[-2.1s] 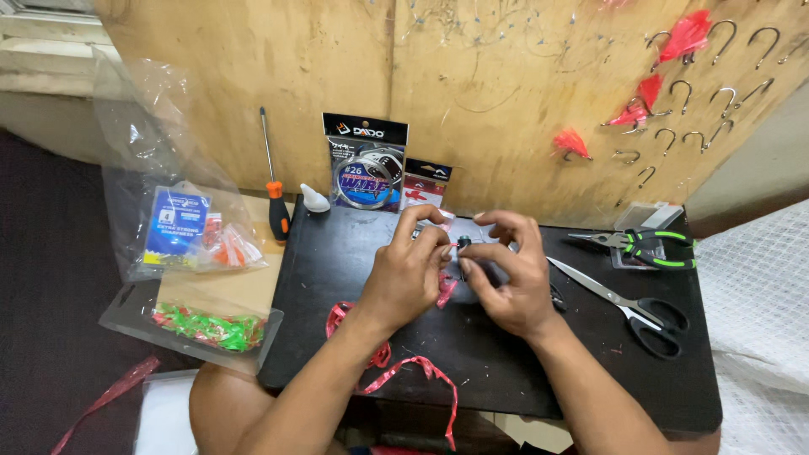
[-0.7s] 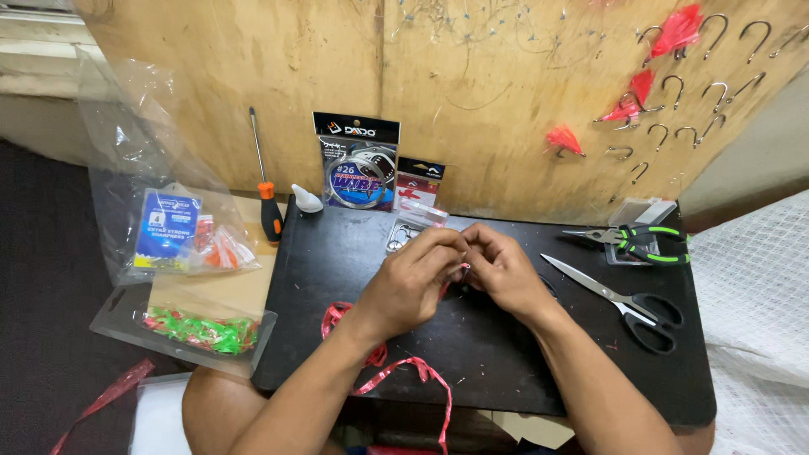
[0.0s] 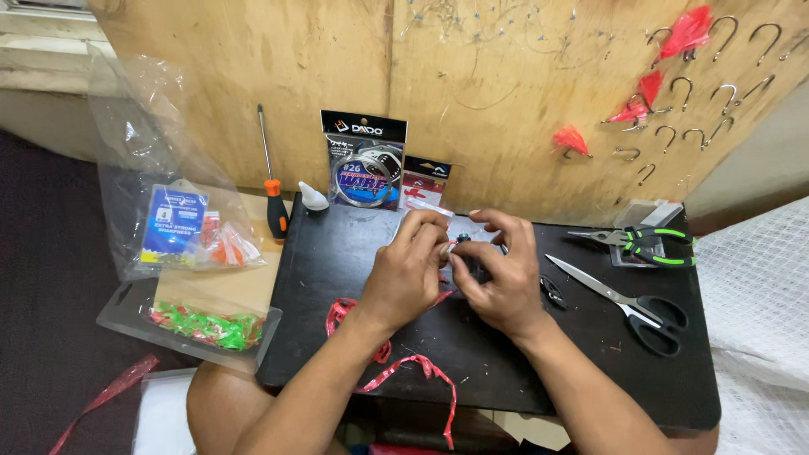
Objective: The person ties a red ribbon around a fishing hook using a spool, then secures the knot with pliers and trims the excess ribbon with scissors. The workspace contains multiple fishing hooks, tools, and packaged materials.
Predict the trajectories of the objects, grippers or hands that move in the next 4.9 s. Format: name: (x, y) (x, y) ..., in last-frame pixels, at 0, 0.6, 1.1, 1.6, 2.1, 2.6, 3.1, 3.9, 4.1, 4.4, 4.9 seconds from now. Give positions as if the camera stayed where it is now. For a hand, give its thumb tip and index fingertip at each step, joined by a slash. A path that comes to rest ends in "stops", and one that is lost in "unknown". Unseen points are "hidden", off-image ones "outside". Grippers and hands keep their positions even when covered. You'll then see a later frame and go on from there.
fishing hook with red ribbon tuft: (450, 249) (447, 242) (466, 265) (453, 250) (449, 247) (465, 262) (459, 256) (450, 245) (448, 244) (467, 266) (454, 252)
left hand: (447, 241)/(445, 248) (440, 237)/(440, 244) (447, 258)/(462, 261) (446, 246)/(444, 255) (442, 240)/(442, 247) (451, 255)/(458, 261) (454, 251)/(454, 254) (443, 238)/(440, 244) (441, 243)/(440, 245) (453, 258)/(465, 257) (447, 246)/(445, 252)
right hand: (451, 251)/(456, 248) (452, 257)/(453, 257) (463, 246)/(458, 248) (475, 238)/(475, 232) (443, 253)/(450, 249) (472, 237)/(466, 237) (460, 245)/(457, 247) (448, 253)/(451, 252) (457, 257)/(457, 260) (465, 246)/(461, 250) (470, 240)/(467, 229)

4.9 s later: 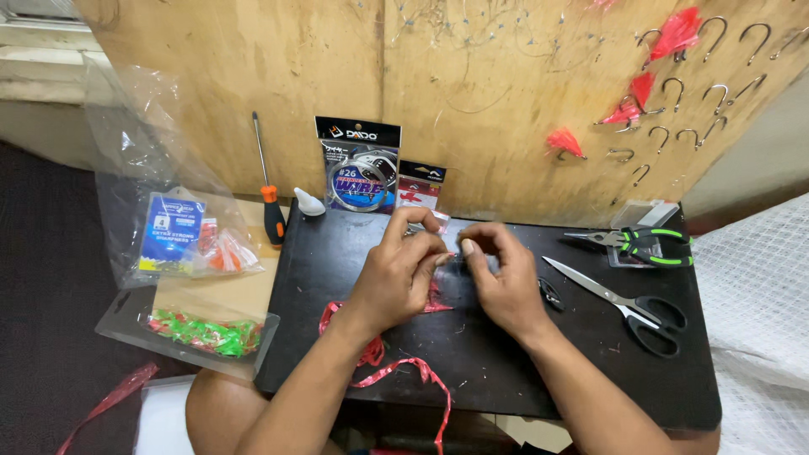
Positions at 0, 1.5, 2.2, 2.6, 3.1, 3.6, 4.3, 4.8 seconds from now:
black thread spool: (464, 249) hidden (479, 239) stops
left hand: (442, 249)/(440, 256) (455, 262)/(451, 274) (444, 247)/(439, 258) (440, 241)/(436, 248) (438, 241)/(438, 251) (451, 261)/(451, 270) (443, 255)/(443, 257) (440, 255)/(442, 260)
right hand: (467, 243)/(463, 232) (460, 253)/(454, 254) (477, 255)/(472, 236) (439, 270)/(449, 255) (451, 265)/(451, 263) (459, 253)/(452, 251) (460, 255)/(450, 243) (454, 261)/(452, 256)

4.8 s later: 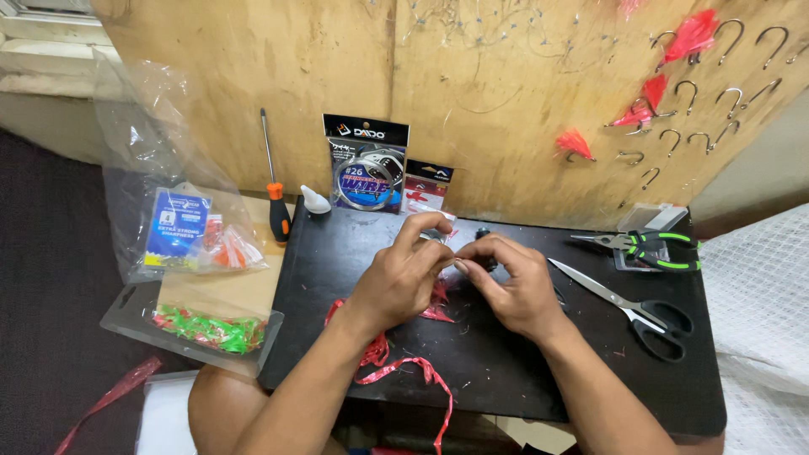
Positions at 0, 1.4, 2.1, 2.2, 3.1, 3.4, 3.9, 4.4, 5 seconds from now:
fishing hook with red ribbon tuft: (454, 259) (453, 242) (457, 241) (456, 241) (451, 245) (454, 241) (456, 241) (451, 250) (452, 260)
left hand: (445, 255)/(447, 261) (463, 265)/(461, 267) (466, 256)/(461, 251) (466, 257)/(460, 251) (463, 257)/(457, 252) (462, 249)/(455, 246) (460, 250)/(437, 237) (456, 247)/(455, 239) (450, 254)/(444, 259)
right hand: (458, 262)/(456, 257) (467, 252)/(466, 248) (473, 251)/(473, 248) (471, 252)/(473, 248) (469, 252)/(470, 248) (472, 251)/(472, 246) (466, 250)/(465, 248) (457, 255)/(459, 252) (458, 263)/(458, 259)

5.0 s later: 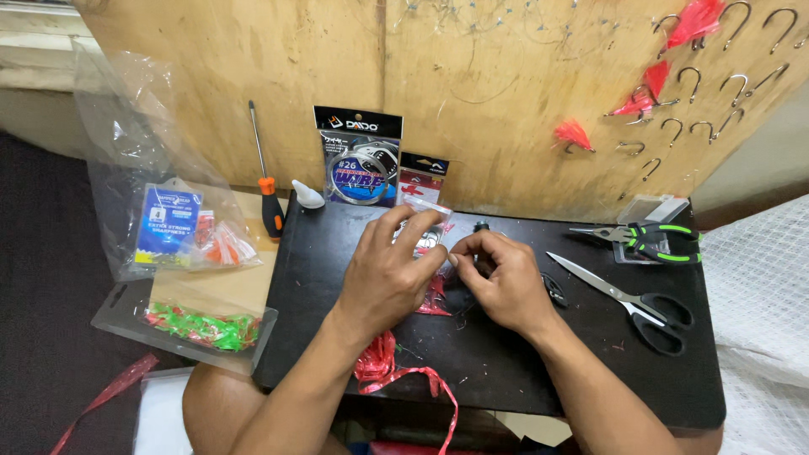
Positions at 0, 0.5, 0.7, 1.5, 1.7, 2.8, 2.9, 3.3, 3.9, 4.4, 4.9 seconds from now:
right hand: (455, 256)/(455, 253) (457, 256)/(458, 253) (456, 257)/(457, 254) (455, 261)/(456, 259) (457, 257)/(457, 256) (453, 261)/(454, 257) (453, 260)/(453, 256) (458, 256)/(456, 257) (473, 247)/(474, 252) (452, 262)/(450, 246) (455, 261)/(451, 254)

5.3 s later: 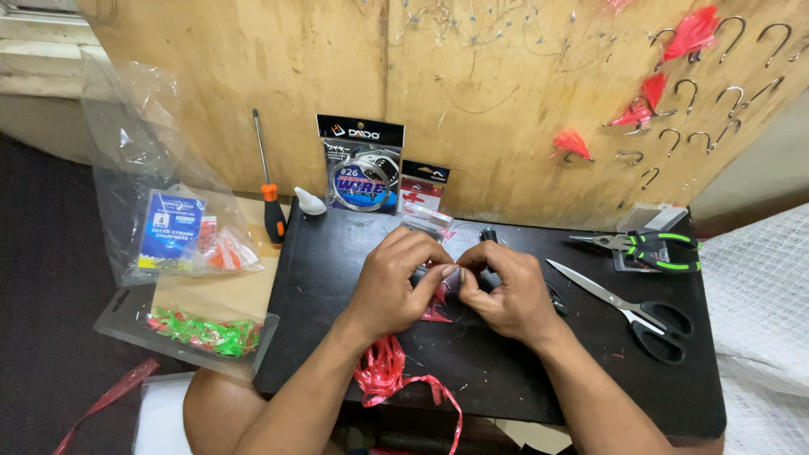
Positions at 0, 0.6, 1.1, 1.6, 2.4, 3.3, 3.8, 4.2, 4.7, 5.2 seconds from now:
fishing hook with red ribbon tuft: (454, 265) (454, 262) (452, 260) (440, 254) (438, 249) (465, 244) (454, 226) (452, 225) (444, 221) (455, 234)
small black-handled pliers: (557, 301) (557, 301) (557, 301) (557, 301) (557, 301) (557, 301) (557, 301) (521, 290) (482, 264) (479, 262)
left hand: (453, 266)/(450, 267) (447, 260)/(446, 261) (445, 256)/(445, 259) (449, 264)/(450, 237) (441, 249)/(439, 250) (457, 270)/(459, 258) (446, 249)/(450, 250) (444, 252)/(447, 253) (437, 243)/(444, 246) (450, 267)/(451, 268)
right hand: (457, 269)/(457, 267) (462, 270)/(458, 260) (478, 255)/(472, 259) (468, 265)/(464, 263) (458, 262)/(460, 256) (471, 254)/(473, 252) (527, 244)/(538, 237) (526, 311)/(543, 279) (496, 277)/(514, 247) (485, 251)/(475, 239)

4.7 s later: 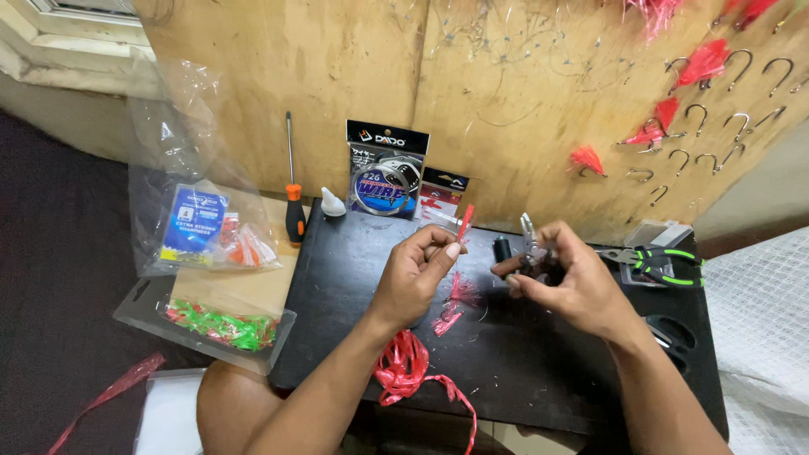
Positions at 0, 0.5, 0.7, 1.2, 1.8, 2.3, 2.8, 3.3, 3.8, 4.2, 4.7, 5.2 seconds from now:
fishing hook with red ribbon tuft: (465, 225) (475, 238) (483, 245) (487, 249) (487, 249) (490, 254) (477, 264) (486, 248) (469, 240) (474, 247) (471, 259) (473, 258)
small black-handled pliers: (535, 250) (517, 262) (524, 256) (516, 257) (508, 262) (509, 267) (504, 272) (508, 262) (511, 246) (505, 255) (504, 266) (511, 265)
left hand: (458, 246)/(464, 249) (469, 269)/(469, 271) (475, 276)/(475, 278) (479, 279)/(479, 281) (478, 277)/(479, 279) (466, 266)/(459, 282) (456, 261)/(438, 291) (469, 264)/(462, 270) (445, 245)/(451, 254) (453, 251)/(453, 260) (454, 253)/(433, 279) (446, 250)/(426, 278)
right hand: (512, 281)/(530, 254) (499, 258)/(491, 245) (526, 253)/(519, 246) (531, 252)/(520, 242) (528, 253)/(517, 253) (495, 267)/(518, 261) (488, 272)/(515, 265) (501, 264)/(520, 258) (530, 268)/(525, 237) (526, 275)/(517, 244) (526, 280)/(520, 263) (529, 277)/(526, 261)

